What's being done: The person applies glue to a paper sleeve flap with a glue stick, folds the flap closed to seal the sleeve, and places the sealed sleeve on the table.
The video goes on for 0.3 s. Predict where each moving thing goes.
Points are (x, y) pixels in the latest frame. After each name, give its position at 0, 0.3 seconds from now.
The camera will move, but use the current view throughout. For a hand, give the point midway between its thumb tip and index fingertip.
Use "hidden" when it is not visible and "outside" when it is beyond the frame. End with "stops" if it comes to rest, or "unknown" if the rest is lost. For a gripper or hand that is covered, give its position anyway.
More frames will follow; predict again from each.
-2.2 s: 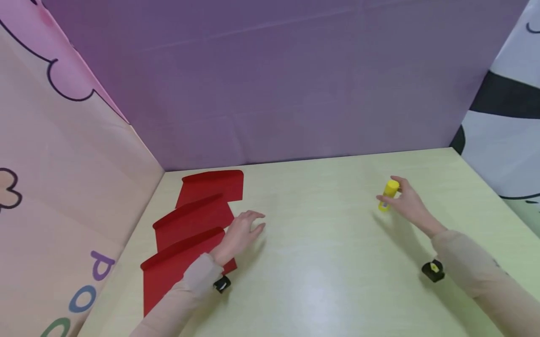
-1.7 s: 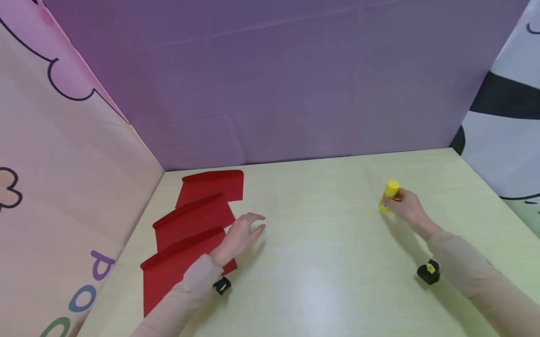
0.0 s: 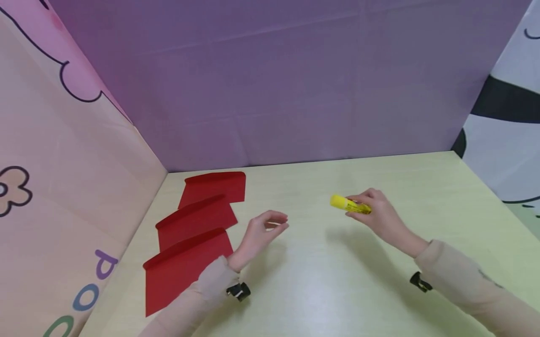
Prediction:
yellow glue stick: (357, 208) (347, 214)
yellow glue stick cap: (338, 201) (327, 211)
right hand: (349, 208) (340, 216)

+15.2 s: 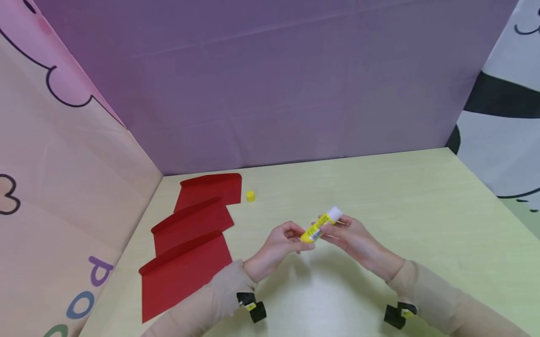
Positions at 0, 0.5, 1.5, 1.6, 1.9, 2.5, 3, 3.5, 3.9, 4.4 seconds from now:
yellow glue stick: (321, 226) (327, 226) (346, 225) (348, 225) (352, 225) (357, 227) stops
red paper envelope: (186, 274) (186, 274) (186, 274) (186, 274) (186, 274) (186, 274) (186, 275) (193, 267) (218, 251) (256, 239)
left hand: (310, 239) (304, 241) (231, 229) (221, 227) (206, 224) (185, 243) (169, 255) (176, 244) (199, 227) (241, 215)
right hand: (321, 222) (327, 220) (341, 222) (343, 221) (347, 222) (351, 226) stops

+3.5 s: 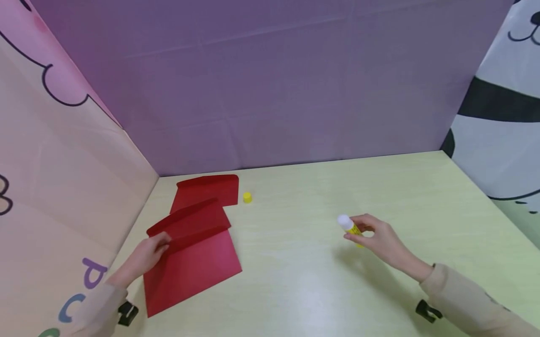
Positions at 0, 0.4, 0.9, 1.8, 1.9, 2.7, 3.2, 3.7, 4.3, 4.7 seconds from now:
red paper envelope: (190, 269) (215, 252) (254, 240) (291, 233) (293, 234) (299, 238) stops
left hand: (172, 246) (196, 229) (238, 216) (275, 207) (278, 209) (285, 215) (285, 216) (277, 221) (274, 239) (276, 238)

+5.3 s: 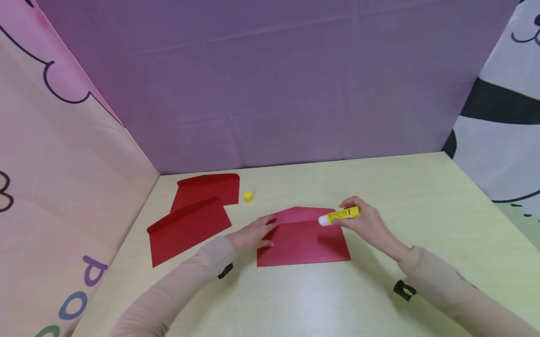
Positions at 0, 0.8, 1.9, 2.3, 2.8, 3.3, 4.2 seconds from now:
yellow glue stick: (340, 216) (317, 210) (292, 221) (291, 222) (302, 221) (312, 220) (307, 221)
right hand: (338, 214) (313, 210) (290, 222) (289, 223) (299, 223) (309, 222) (306, 223)

